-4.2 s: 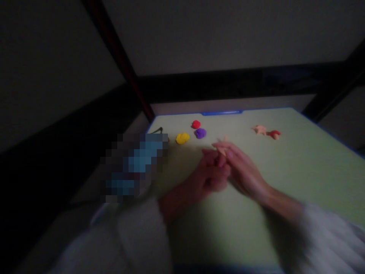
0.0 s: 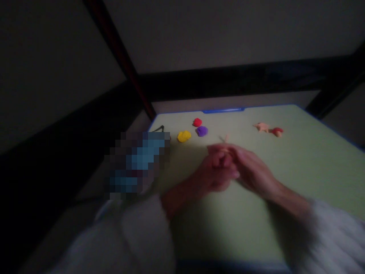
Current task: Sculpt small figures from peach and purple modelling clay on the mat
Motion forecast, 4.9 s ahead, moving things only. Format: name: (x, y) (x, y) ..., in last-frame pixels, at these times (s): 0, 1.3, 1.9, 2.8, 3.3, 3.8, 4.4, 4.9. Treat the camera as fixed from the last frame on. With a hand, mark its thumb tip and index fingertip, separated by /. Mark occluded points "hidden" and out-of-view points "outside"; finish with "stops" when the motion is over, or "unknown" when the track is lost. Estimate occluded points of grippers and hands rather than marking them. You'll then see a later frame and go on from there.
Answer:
flattened peach clay disc: (225, 150) (227, 151) (226, 153) (229, 158) (230, 160) (231, 154) stops
left hand: (244, 174)/(223, 169) (238, 170)/(218, 168) (225, 147)/(219, 156) (228, 152)/(224, 161) (224, 161)/(221, 168) (233, 161)/(231, 163) (225, 155)/(226, 158) (227, 155)/(222, 160)
right hand: (233, 149)/(214, 148) (230, 152)/(224, 136) (223, 163)/(227, 145) (235, 156)/(235, 158) (236, 161)/(238, 161) (236, 156)/(237, 154) (235, 160)/(229, 155) (233, 161)/(228, 156)

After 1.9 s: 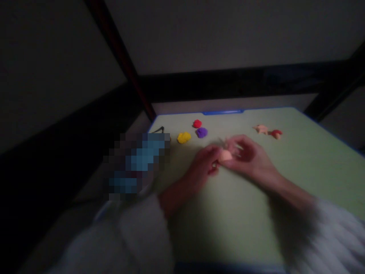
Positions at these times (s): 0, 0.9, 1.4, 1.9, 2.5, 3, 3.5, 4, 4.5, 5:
flattened peach clay disc: (225, 155) (229, 160) (229, 162) (231, 157) (228, 157) (229, 155) (231, 155) (228, 154) (228, 154) (226, 157)
left hand: (225, 150)/(219, 157) (228, 154)/(224, 163) (223, 163)/(221, 170) (233, 164)/(230, 166) (225, 157)/(225, 160) (227, 157)/(221, 162) (231, 162)/(230, 162) (228, 156)/(223, 165) (224, 157)/(221, 161) (225, 155)/(218, 161)
right hand: (223, 165)/(227, 147) (234, 158)/(235, 160) (236, 163)/(238, 164) (236, 158)/(237, 156) (234, 163)/(229, 157) (233, 164)/(228, 159) (237, 158)/(233, 156) (237, 158)/(232, 153) (235, 155)/(230, 149) (237, 158)/(230, 154)

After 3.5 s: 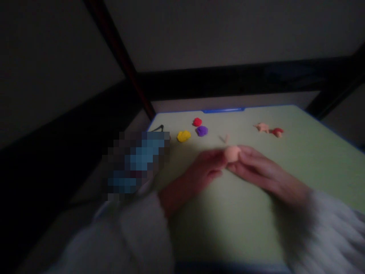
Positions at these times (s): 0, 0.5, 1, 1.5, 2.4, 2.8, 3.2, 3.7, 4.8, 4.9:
left hand: (232, 161)/(230, 161) (229, 155)/(224, 163) (225, 156)/(222, 160) (226, 154)/(218, 159) (232, 160)/(233, 159) (231, 158)/(232, 160) (234, 158)/(225, 161) (230, 153)/(224, 158) (232, 157)/(233, 156) (229, 155)/(227, 160)
right hand: (238, 157)/(234, 154) (238, 157)/(233, 151) (237, 154)/(230, 147) (238, 156)/(231, 152) (235, 159)/(234, 157) (237, 153)/(234, 153) (234, 157)/(230, 154) (235, 157)/(232, 153) (233, 156)/(237, 155) (236, 154)/(235, 152)

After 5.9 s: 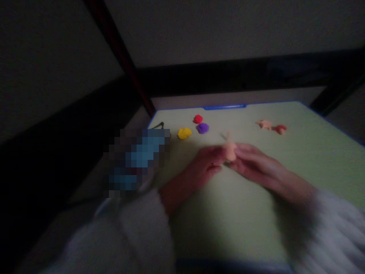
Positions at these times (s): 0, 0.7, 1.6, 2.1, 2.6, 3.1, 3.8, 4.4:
right hand: (237, 155)/(235, 152) (234, 160)/(233, 158) (236, 152)/(236, 154) (238, 150)/(234, 152) (239, 150)/(233, 146) (243, 150)/(232, 145) (240, 150)/(229, 147) (237, 148)/(230, 148)

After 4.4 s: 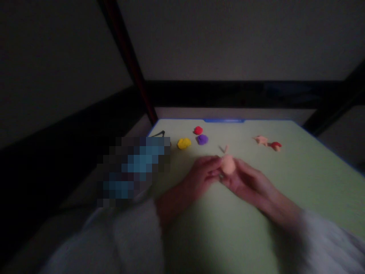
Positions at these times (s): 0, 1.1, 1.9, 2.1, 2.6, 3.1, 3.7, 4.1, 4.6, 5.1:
flattened peach clay disc: (228, 164) (229, 161) (228, 162) (228, 165) (229, 162) (228, 159) (229, 159) (228, 161) (216, 172) (215, 171)
left hand: (224, 160)/(220, 166) (227, 162)/(225, 164) (223, 157)/(222, 164) (225, 161)/(222, 165) (228, 163)/(226, 165) (222, 157)/(219, 164) (225, 159)/(223, 165) (228, 163)/(225, 168) (212, 149)/(231, 158) (210, 148)/(229, 150)
right hand: (235, 162)/(228, 162) (236, 159)/(228, 157) (232, 161)/(229, 159) (236, 159)/(228, 161) (233, 159)/(229, 159) (233, 159)/(228, 155) (233, 160)/(229, 158) (232, 158)/(228, 156) (219, 180)/(214, 177) (218, 175)/(225, 179)

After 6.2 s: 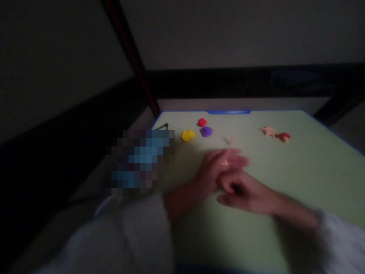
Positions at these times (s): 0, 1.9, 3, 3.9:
right hand: (219, 200)/(239, 194) (227, 167)/(226, 165) (221, 198)/(224, 201) (227, 162)/(228, 167)

